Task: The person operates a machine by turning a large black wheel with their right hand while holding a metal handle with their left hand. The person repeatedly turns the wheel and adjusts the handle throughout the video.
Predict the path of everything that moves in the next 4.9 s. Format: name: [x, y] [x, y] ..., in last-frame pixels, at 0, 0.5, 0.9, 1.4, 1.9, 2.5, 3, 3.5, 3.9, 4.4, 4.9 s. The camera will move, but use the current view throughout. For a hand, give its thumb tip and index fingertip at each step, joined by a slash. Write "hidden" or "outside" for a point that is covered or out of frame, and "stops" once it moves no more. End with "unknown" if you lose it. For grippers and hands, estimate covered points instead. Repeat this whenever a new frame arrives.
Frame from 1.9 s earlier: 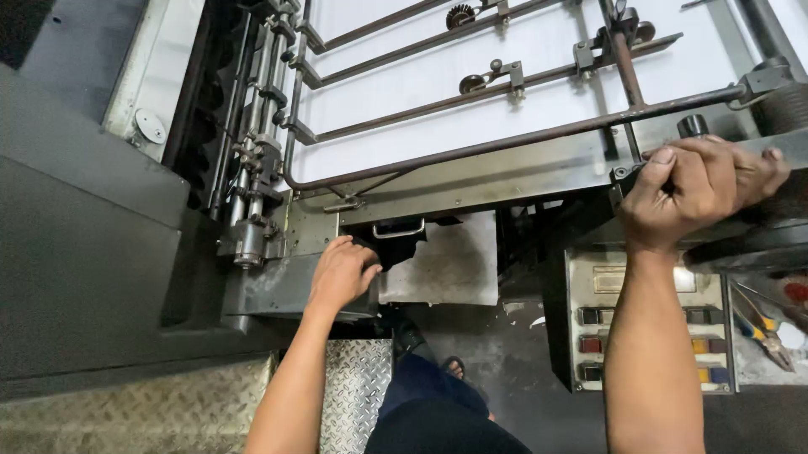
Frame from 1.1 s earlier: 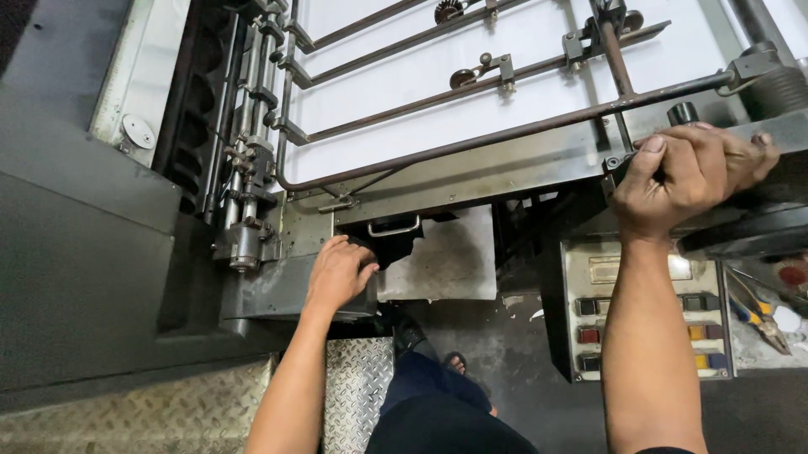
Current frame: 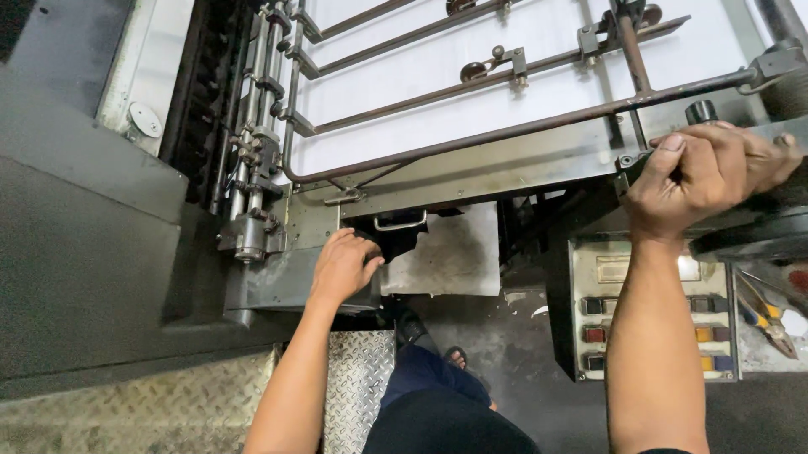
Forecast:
left hand: [381, 261]/[376, 254] [380, 262]/[374, 254] [380, 260]/[375, 252] [380, 261]/[374, 252] [384, 260]/[378, 252] [394, 264]/[386, 257] [392, 264]/[385, 257] [391, 264]/[385, 256] [390, 263]/[384, 255] [401, 268]/[394, 260] [400, 264]/[396, 252]
right hand: [671, 147]/[663, 156] [674, 147]/[661, 151] [672, 144]/[662, 150] [670, 147]/[664, 151] [685, 147]/[675, 152] [686, 153]/[680, 164] [689, 154]/[680, 165] [693, 155]/[679, 164] [694, 154]/[681, 162] [715, 169]/[708, 177] [759, 188]/[753, 194]

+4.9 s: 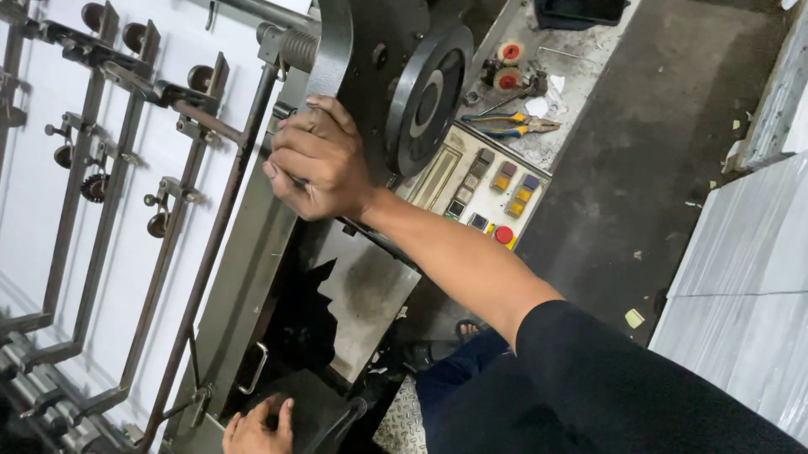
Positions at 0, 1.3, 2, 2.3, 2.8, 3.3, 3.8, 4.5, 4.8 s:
left hand: [288, 403]/[274, 400] [271, 449]/[258, 451] [266, 447]/[255, 449] [264, 447]/[253, 450] [264, 448]/[253, 450] [264, 448]/[252, 450] [262, 448]/[251, 449] outside outside
right hand: [269, 163]/[278, 165] [226, 197]/[241, 199] [250, 184]/[240, 188] [248, 191]/[245, 195] [243, 192]/[238, 197] [244, 188]/[241, 194] [230, 193]/[231, 198] [248, 168]/[255, 179] [256, 171]/[262, 182]

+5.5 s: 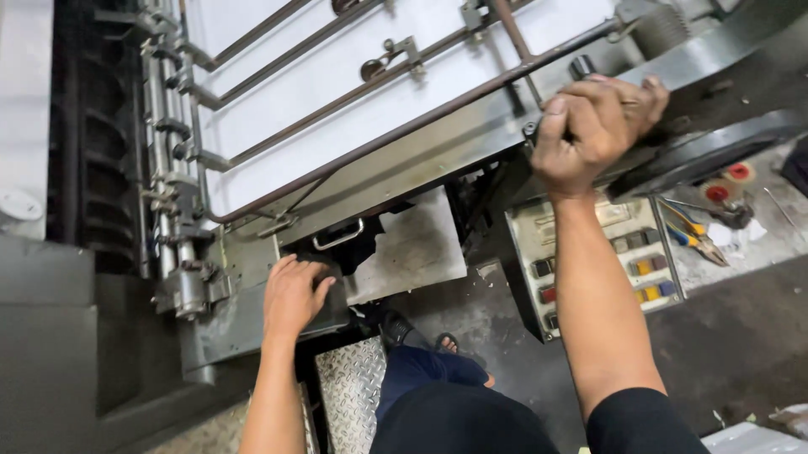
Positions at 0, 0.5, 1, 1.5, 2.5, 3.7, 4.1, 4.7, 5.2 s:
right hand: [554, 99]/[550, 109] [562, 103]/[555, 117] [562, 107]/[555, 117] [558, 109]/[554, 118] [596, 115]/[599, 121] [592, 124]/[602, 106] [552, 124]/[568, 91] [576, 154]/[583, 127] [581, 176]/[574, 149]

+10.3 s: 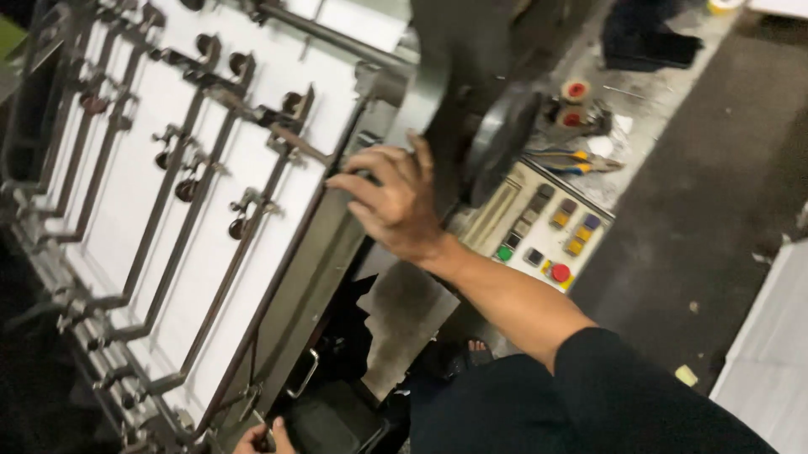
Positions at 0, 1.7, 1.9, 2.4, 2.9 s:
right hand: [352, 197]/[336, 184] [410, 366]/[384, 357] [402, 258]/[379, 242] [404, 182]/[387, 190] [384, 190]/[373, 191]

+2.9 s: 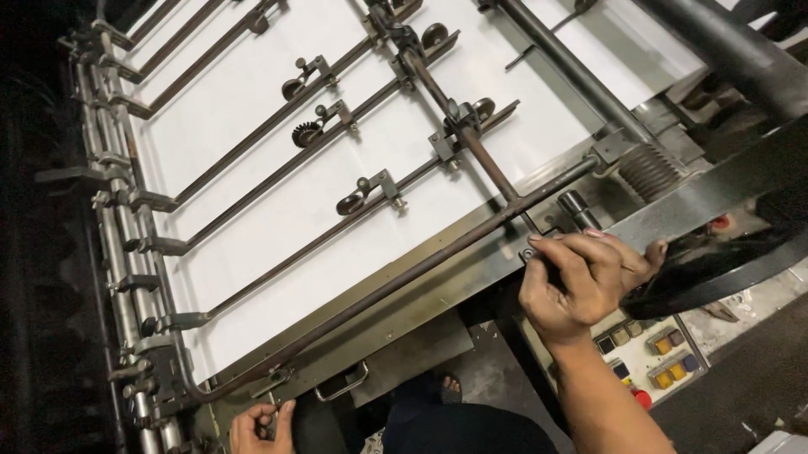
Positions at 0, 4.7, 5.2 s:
left hand: [288, 402]/[271, 412] [284, 438]/[265, 442] [279, 440]/[259, 445]

